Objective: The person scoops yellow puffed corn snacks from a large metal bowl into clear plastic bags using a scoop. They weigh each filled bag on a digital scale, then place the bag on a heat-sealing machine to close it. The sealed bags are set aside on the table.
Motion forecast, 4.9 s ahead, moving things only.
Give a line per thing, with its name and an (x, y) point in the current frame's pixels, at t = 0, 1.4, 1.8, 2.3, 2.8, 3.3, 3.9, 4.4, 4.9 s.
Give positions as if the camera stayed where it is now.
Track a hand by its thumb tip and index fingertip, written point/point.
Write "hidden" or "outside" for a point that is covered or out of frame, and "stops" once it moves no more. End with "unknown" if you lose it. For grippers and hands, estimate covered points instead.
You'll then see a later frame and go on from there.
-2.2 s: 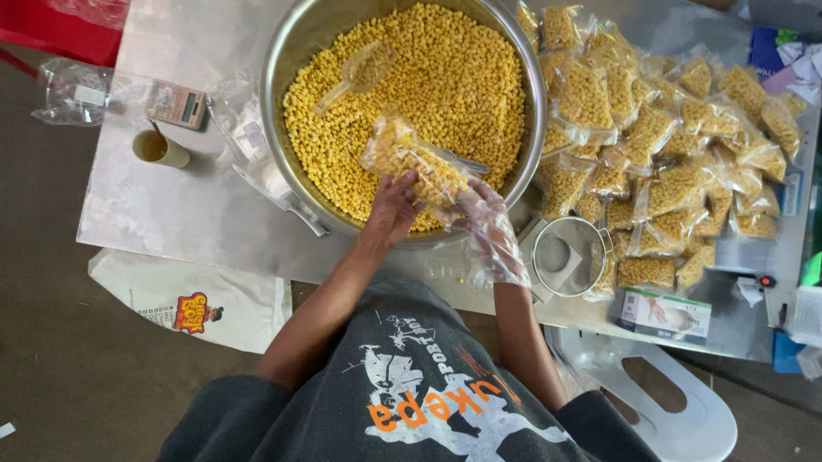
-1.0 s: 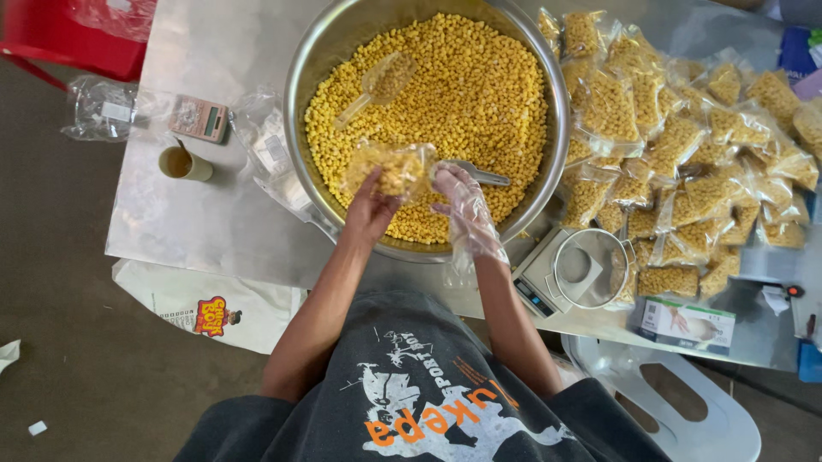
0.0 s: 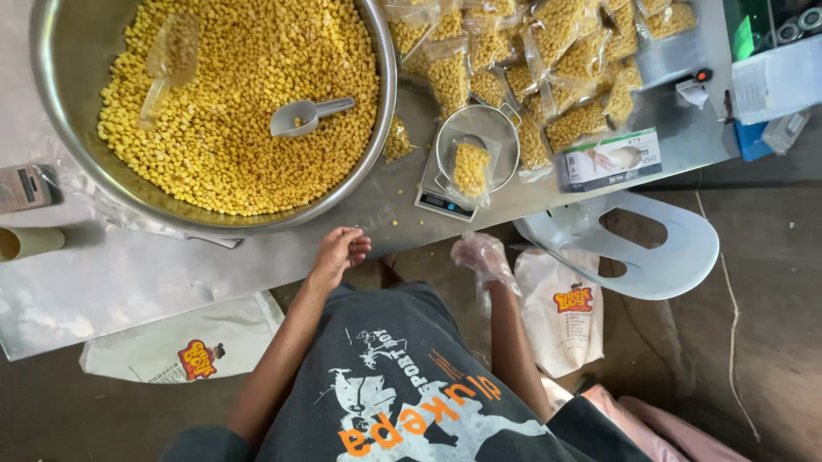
clear plastic snack bag: (471, 168) (471, 168) (471, 168) (463, 142) (271, 186) (253, 181) (266, 142) (224, 138) (197, 149)
left hand: (358, 231)/(359, 234) (239, 214)/(247, 218) (239, 219)/(241, 220) (334, 241)/(316, 176) (304, 214)/(284, 161) (291, 203)/(259, 159) (310, 167)/(263, 116) (285, 165)/(247, 106) (269, 172)/(260, 140)
right hand: (469, 238)/(466, 240) (415, 271)/(415, 269) (490, 186)/(465, 191) (479, 153)/(480, 155) (353, 125)/(350, 118) (358, 139)/(360, 131) (324, 116)/(327, 106) (284, 150)/(274, 133) (289, 143)/(286, 131)

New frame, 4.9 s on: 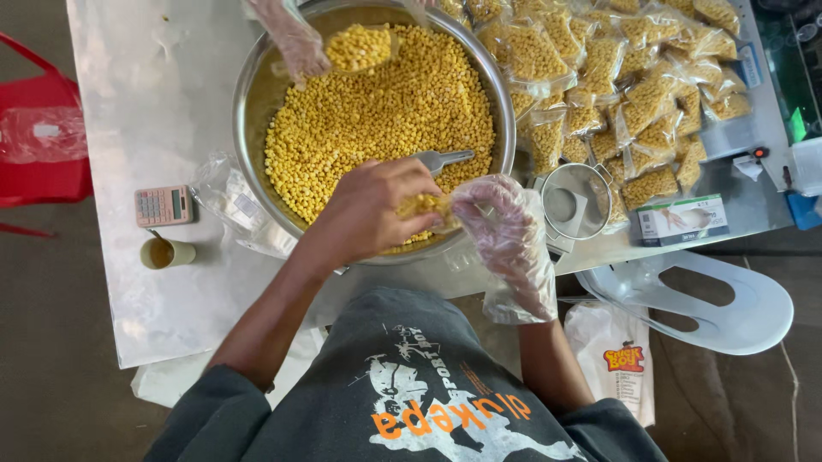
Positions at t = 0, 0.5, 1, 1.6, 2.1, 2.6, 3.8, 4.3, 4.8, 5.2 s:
clear plastic snack bag: (428, 209) (445, 241) (447, 252) (441, 245) (427, 247) (431, 193) hidden hidden hidden hidden
clear plastic snack bag: hidden hidden hidden hidden hidden hidden hidden (308, 272) (365, 275) (388, 210)
left hand: (439, 226)/(433, 201) (446, 237)/(440, 221) (448, 257)/(444, 244) (436, 245)/(442, 236) (427, 242)/(437, 234) (383, 236)/(377, 223) (302, 242)/(302, 252) (286, 250)/(287, 265) (369, 224)/(377, 250) (362, 216)/(367, 223)
right hand: (455, 204)/(458, 196) (455, 229)/(465, 224) (452, 245)/(457, 238) (460, 244)/(467, 236) (435, 236)/(439, 231) (494, 172)/(472, 154) (473, 267)/(471, 268) (409, 255)/(411, 248) (386, 247)/(383, 230) (428, 215)/(431, 213)

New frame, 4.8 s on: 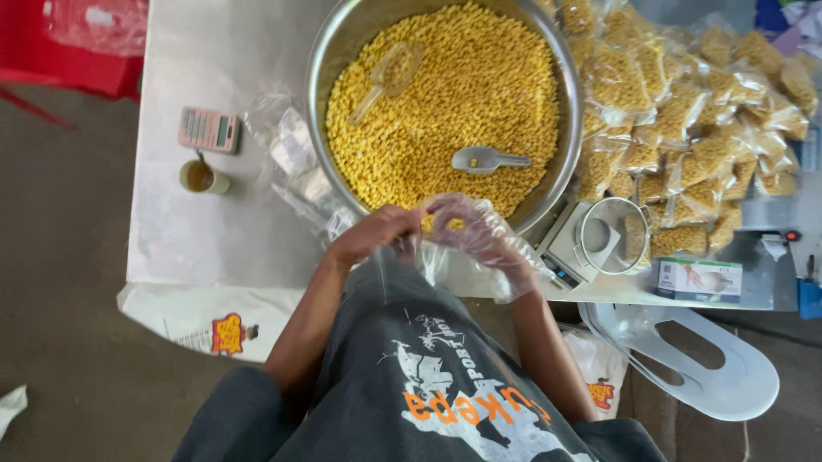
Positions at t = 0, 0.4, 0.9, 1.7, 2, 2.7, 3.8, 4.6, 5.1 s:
clear plastic snack bag: (405, 263) (438, 203) (431, 205) (430, 207) (444, 214) (440, 204) (413, 185) (420, 174) (438, 167)
small gray scoop: (484, 160) (484, 160) (484, 160) (484, 160) (484, 160) (484, 160) (499, 149) (479, 156) (503, 162)
left hand: (421, 214)/(420, 241) (415, 204)/(417, 212) (456, 246)/(454, 241) (466, 237)/(453, 240) (466, 230)/(449, 238) (477, 281)/(491, 218) (428, 199)/(409, 162) (435, 191)/(422, 154) (466, 193)/(451, 137)
right hand: (432, 241)/(433, 223) (475, 217)/(478, 216) (444, 228)/(438, 239) (470, 235)/(468, 232) (473, 232)/(476, 230) (470, 258)/(461, 235) (521, 144)/(526, 151) (509, 157)/(501, 157) (537, 157)/(530, 147)

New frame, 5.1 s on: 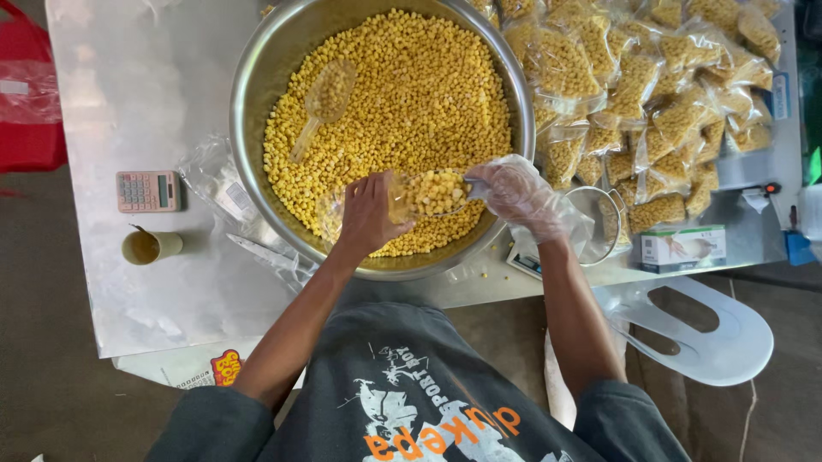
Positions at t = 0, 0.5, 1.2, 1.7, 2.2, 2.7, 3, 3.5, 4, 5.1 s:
clear plastic snack bag: (379, 203) (389, 197) (361, 191) (344, 211) (367, 207) (377, 201) (384, 210) (417, 241) (387, 200) (379, 198)
small gray scoop: (444, 191) (450, 185) (468, 166) (415, 204) (426, 196) (462, 186) (421, 197) (422, 189) stops
left hand: (413, 225)/(388, 170) (425, 219)/(394, 163) (392, 204)/(357, 169) (366, 224)/(331, 184) (402, 228)/(380, 178) (395, 225)/(362, 182) (404, 230)/(376, 184) (429, 276)/(436, 219) (372, 204)/(384, 200) (356, 189)/(374, 183)
right hand: (475, 188)/(467, 177) (478, 179)/(479, 170) (499, 152)/(511, 167) (446, 209)/(436, 201) (457, 194)/(448, 186) (483, 192)/(480, 182) (430, 218)/(434, 206) (436, 246)/(434, 231) (442, 227)/(431, 215) (412, 206)/(407, 197)

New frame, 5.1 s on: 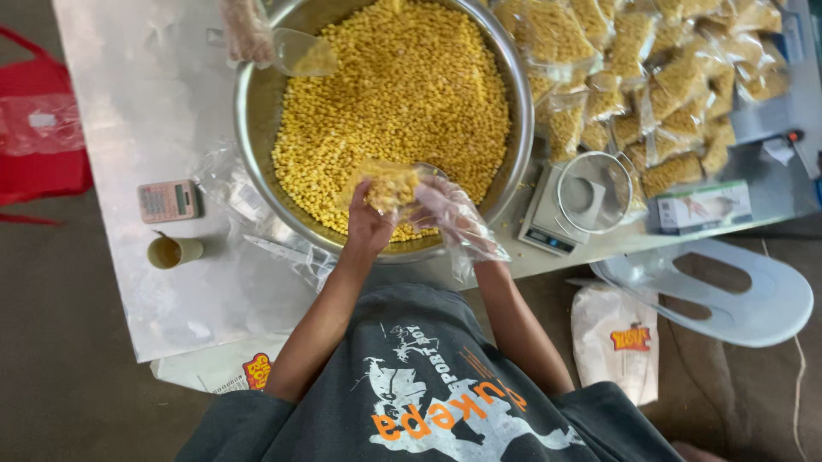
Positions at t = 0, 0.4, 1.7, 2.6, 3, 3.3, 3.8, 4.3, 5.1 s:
clear plastic snack bag: (389, 189) (536, 181) (592, 198) (592, 200) (504, 169) (405, 177) (393, 180) (389, 190) (418, 212)
left hand: (366, 181)/(382, 174) (419, 209)/(425, 215) (406, 235)/(407, 238) (409, 235)/(408, 241) (435, 200)/(455, 211) (396, 180)/(398, 182) (383, 185)/(381, 191) (366, 194)/(375, 192) (405, 238)/(391, 198)
right hand: (420, 188)/(415, 181) (570, 201)/(565, 191) (522, 266)/(516, 266) (596, 206)/(584, 208) (553, 203)/(532, 195) (472, 209)/(475, 197) (429, 210)/(430, 190) (438, 196)/(437, 186) (443, 215)/(445, 207)

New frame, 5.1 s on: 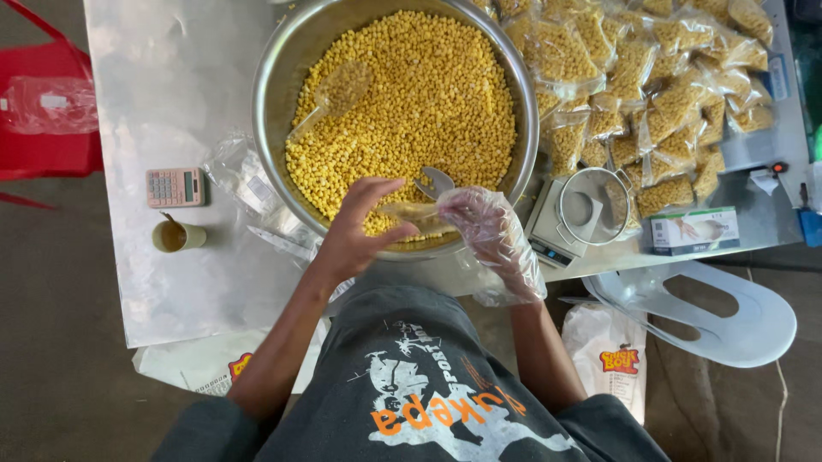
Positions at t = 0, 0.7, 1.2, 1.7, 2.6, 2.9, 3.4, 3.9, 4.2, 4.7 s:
clear plastic snack bag: (416, 217) (425, 240) (421, 247) (421, 251) outside outside stops
clear plastic snack bag: hidden hidden hidden hidden hidden hidden hidden (328, 268) (314, 262) (378, 198)
left hand: (404, 235)/(394, 194) (445, 243)/(440, 235) (449, 250)/(449, 241) (444, 253)/(450, 245) (368, 237)/(364, 234) (311, 248)/(317, 246) (316, 250)/(309, 257) (330, 251)/(323, 258) (304, 256)/(305, 260) (374, 227)/(352, 219)
right hand: (443, 217)/(445, 210) (459, 239)/(466, 232) (463, 255)/(460, 244) (465, 253)/(470, 245) (630, 25)/(615, 8) (522, 148)/(478, 144) (469, 256)/(463, 254) (434, 248)/(431, 248) (418, 258)/(419, 248) (409, 224)/(410, 226)

